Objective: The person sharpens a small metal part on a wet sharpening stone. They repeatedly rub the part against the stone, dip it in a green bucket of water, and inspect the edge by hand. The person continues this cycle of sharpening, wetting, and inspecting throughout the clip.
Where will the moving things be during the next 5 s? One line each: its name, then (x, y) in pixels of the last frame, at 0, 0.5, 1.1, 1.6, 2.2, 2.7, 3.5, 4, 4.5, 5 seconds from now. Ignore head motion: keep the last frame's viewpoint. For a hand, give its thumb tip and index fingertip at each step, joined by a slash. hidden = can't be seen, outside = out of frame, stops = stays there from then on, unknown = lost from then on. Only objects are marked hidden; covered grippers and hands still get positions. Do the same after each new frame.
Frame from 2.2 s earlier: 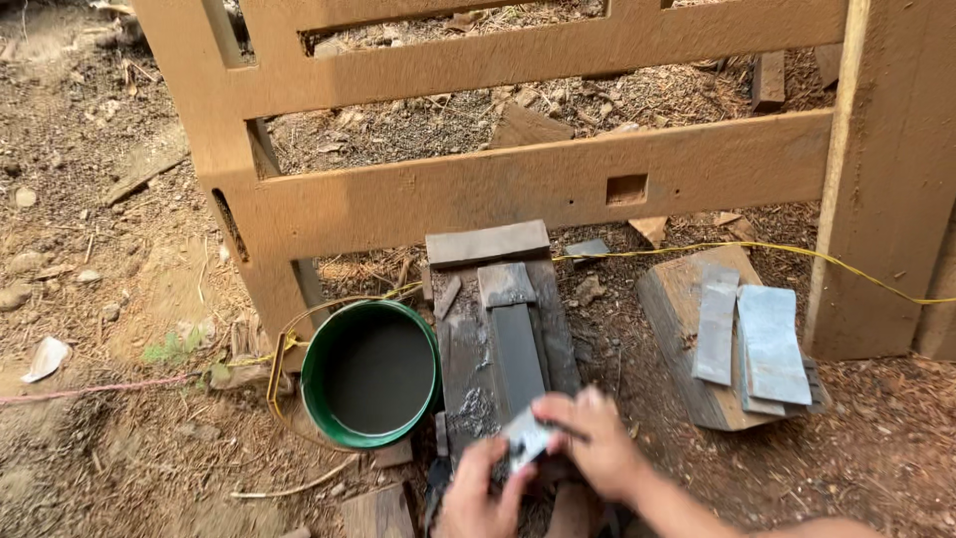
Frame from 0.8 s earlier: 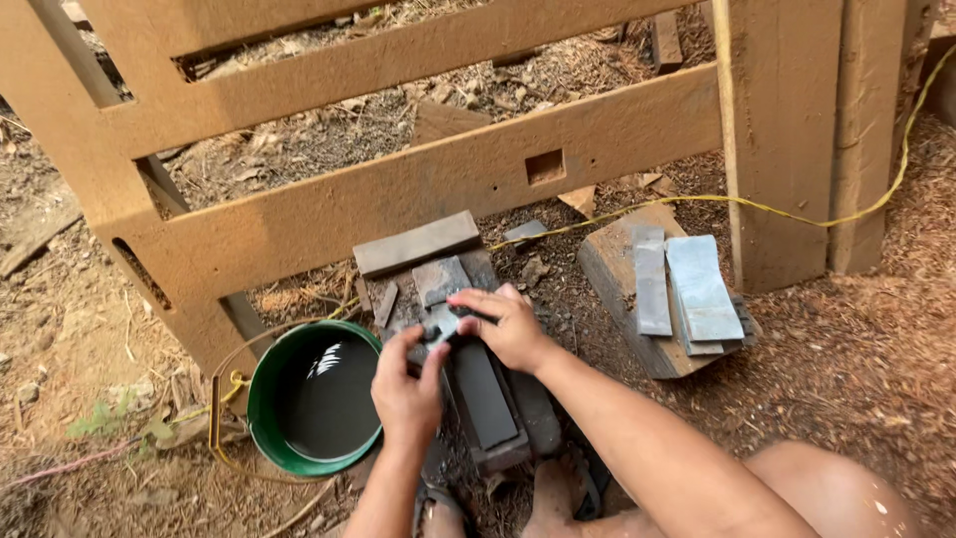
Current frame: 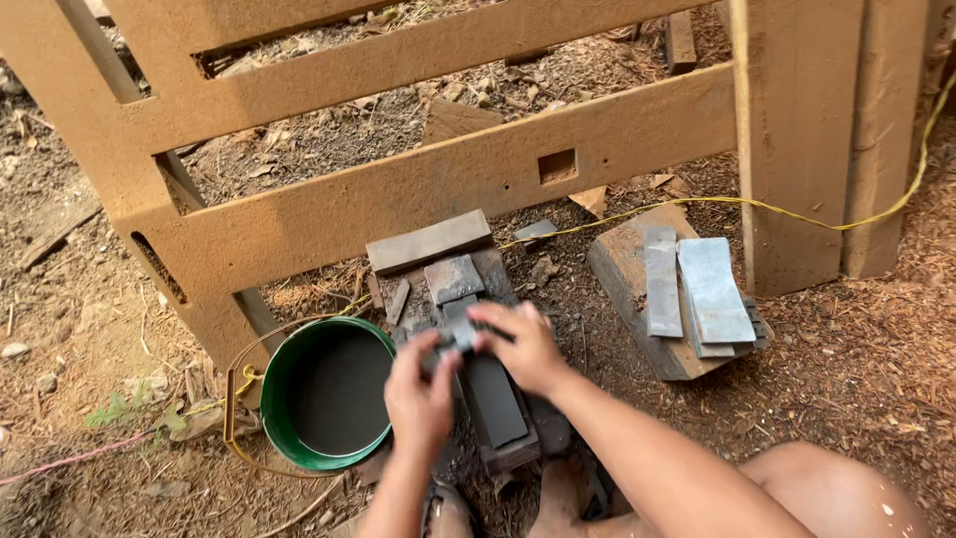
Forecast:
metal blade in sharpening holder: (462, 332) (454, 326) (496, 434) (489, 412) (458, 324) (467, 357) (457, 327) (475, 383) (496, 436) (493, 414)
left hand: (455, 373)/(440, 353) (453, 370)/(435, 353) (489, 441)/(466, 416) (480, 419)/(458, 395) (456, 369)/(440, 351) (467, 381)/(445, 363) (460, 364)/(439, 349) (477, 407)/(452, 389) (501, 437)/(471, 416) (491, 416)/(466, 396)
right hand: (476, 351)/(471, 324) (471, 340)/(465, 313) (500, 417)/(492, 384) (492, 394)/(483, 366) (475, 348)/(471, 319) (480, 356)/(475, 329) (474, 339)/(467, 312) (488, 374)/(477, 343) (497, 418)/(489, 381) (495, 399)/(481, 365)

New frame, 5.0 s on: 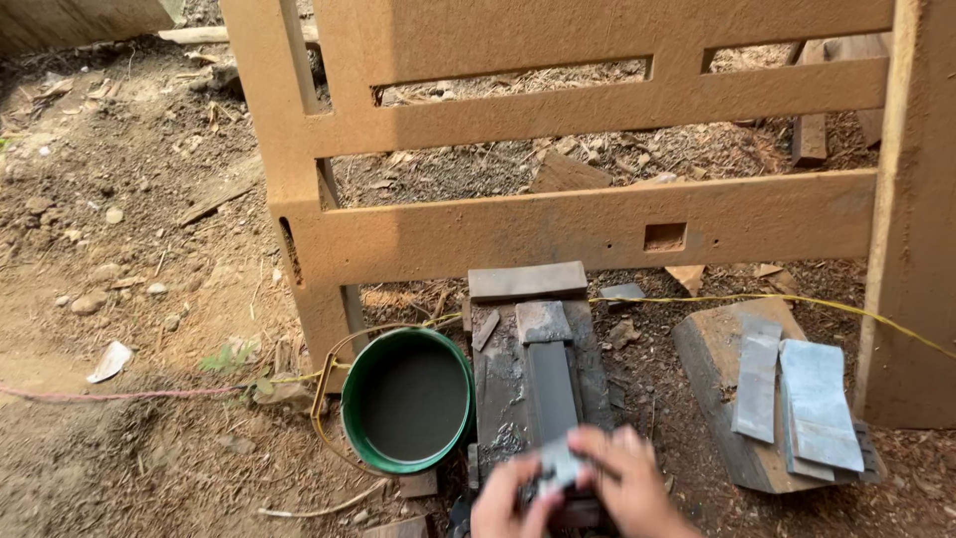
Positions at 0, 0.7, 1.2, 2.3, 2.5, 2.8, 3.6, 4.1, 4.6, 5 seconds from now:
metal blade in sharpening holder: (557, 466) (549, 416) (555, 472) (540, 369) (554, 476) (545, 374) (545, 367) (545, 366) (549, 399) (543, 380)
left hand: (555, 468)/(534, 440) (542, 444)/(525, 419) (549, 476)/(532, 448) (533, 407)/(518, 389) (554, 483)/(535, 451) (537, 418)/(522, 399) (539, 418)/(522, 400) (535, 406)/(521, 386) (541, 423)/(527, 395) (534, 415)/(521, 391)
right hand: (562, 452)/(555, 413) (563, 418)/(559, 387) (567, 455)/(564, 419) (562, 395)/(556, 368) (566, 461)/(558, 425) (566, 392)/(561, 363) (565, 382)/(561, 353) (560, 384)/(560, 355) (562, 408)/(562, 379) (560, 403)/(562, 373)

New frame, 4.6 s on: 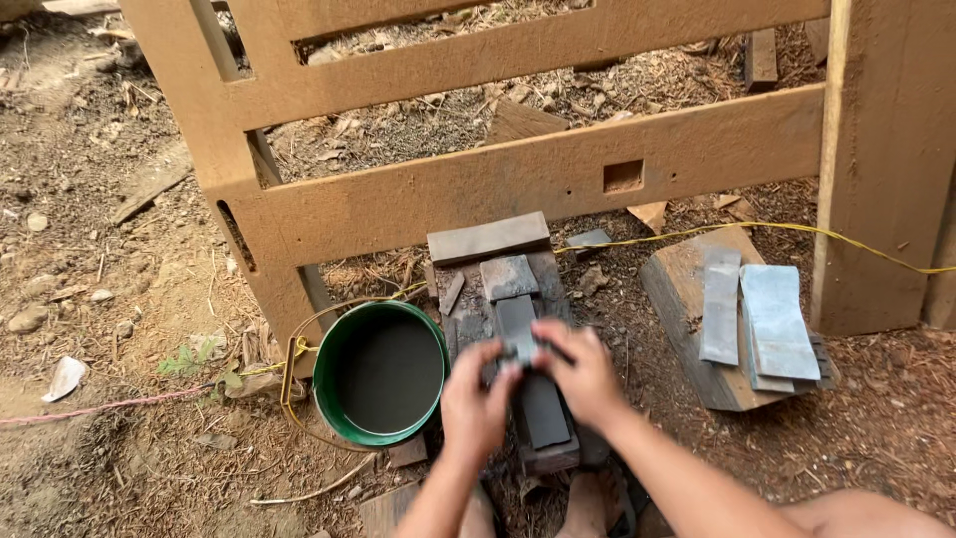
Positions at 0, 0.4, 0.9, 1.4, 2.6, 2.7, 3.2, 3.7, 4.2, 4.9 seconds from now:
metal blade in sharpening holder: (520, 350) (512, 332) (524, 383) (540, 431) (518, 351) (536, 431) (538, 437) (529, 396) (515, 355) (532, 429)
left hand: (514, 375)/(497, 349) (506, 367)/(492, 346) (518, 398)/(501, 373) (534, 428)/(516, 401) (513, 378)/(495, 356) (528, 427)/(507, 404) (529, 425)/(505, 400) (523, 408)/(500, 386) (512, 384)/(492, 365) (526, 423)/(507, 403)
right hand: (533, 357)/(531, 329) (530, 353)/(530, 324) (538, 385)/(536, 355) (542, 407)/(544, 373) (531, 361)/(528, 335) (542, 417)/(537, 386) (543, 416)/(535, 384) (539, 389)/(534, 359) (536, 358)/(524, 336) (537, 417)/(534, 383)

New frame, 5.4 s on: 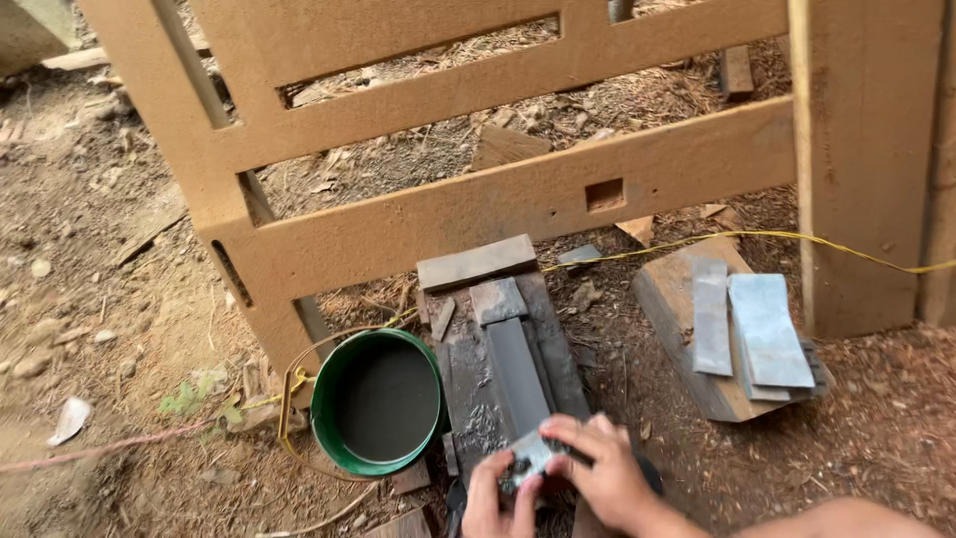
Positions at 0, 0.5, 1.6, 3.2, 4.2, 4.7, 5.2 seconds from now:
metal blade in sharpening holder: (532, 459) (521, 415) outside (372, 391) (505, 313) (502, 315) (471, 331)
left hand: (529, 442)/(505, 423) (523, 424)/(499, 406) outside (388, 396)/(371, 389) (515, 328)/(486, 308) (500, 337)/(483, 307) (454, 344)/(435, 299)
right hand: (536, 444)/(530, 407) (534, 405)/(525, 378) outside outside/(626, 519) (504, 351)/(501, 354) (516, 407)/(519, 390) (537, 406)/(526, 357)

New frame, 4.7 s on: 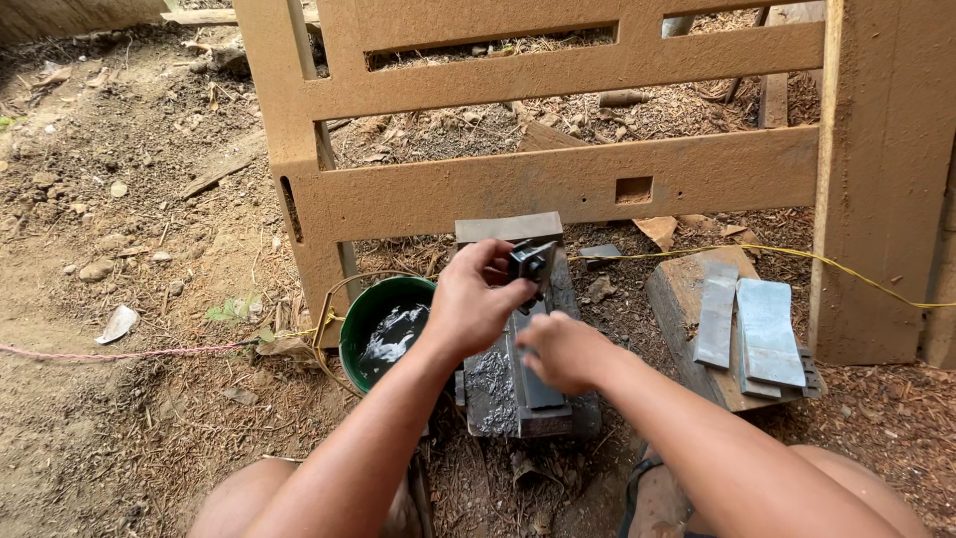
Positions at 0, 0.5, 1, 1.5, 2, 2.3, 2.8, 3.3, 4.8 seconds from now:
metal blade in sharpening holder: (532, 266) (506, 268) (519, 271) (517, 273) (519, 274) (522, 274) (517, 281) (516, 314) (531, 349)
left hand: (528, 283)/(516, 258) (491, 272)/(478, 241) (505, 288)/(503, 249) (499, 287)/(499, 251) (504, 286)/(502, 250) (507, 286)/(504, 251) (482, 269)/(506, 242) (497, 322)/(517, 260) (526, 360)/(542, 297)
right hand: (528, 361)/(532, 350) (556, 326)/(550, 293) (554, 289)/(556, 271) (549, 290)/(550, 273) (555, 292)/(554, 275) (555, 294)/(557, 277) (545, 319)/(552, 291) (545, 365)/(550, 332) (552, 414)/(554, 350)

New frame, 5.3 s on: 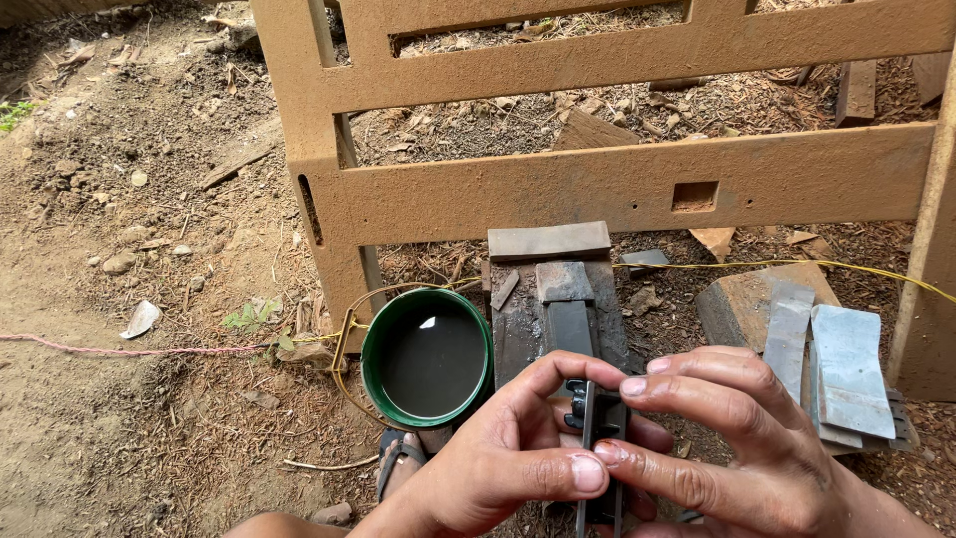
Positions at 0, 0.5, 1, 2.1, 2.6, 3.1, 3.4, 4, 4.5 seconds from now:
metal blade in sharpening holder: (599, 445) (600, 447) (597, 444) (586, 360) (628, 335) (605, 342) (580, 385) (575, 405) (580, 410)
left hand: (595, 470)/(618, 379) (595, 469)/(618, 384) (594, 464)/(619, 382) (576, 373)/(558, 354) (454, 329)/(445, 328) (444, 319)/(446, 334) (559, 371)/(558, 349) (559, 436)/(554, 401) (574, 417)/(566, 383)
right hand: (622, 511)/(607, 451) (621, 523)/(608, 449) (628, 522)/(609, 468) (608, 421)/(620, 357) (640, 376)/(639, 332) (617, 374)/(617, 342) (601, 419)/(601, 388) (590, 425)/(595, 384) (594, 415)/(597, 379)

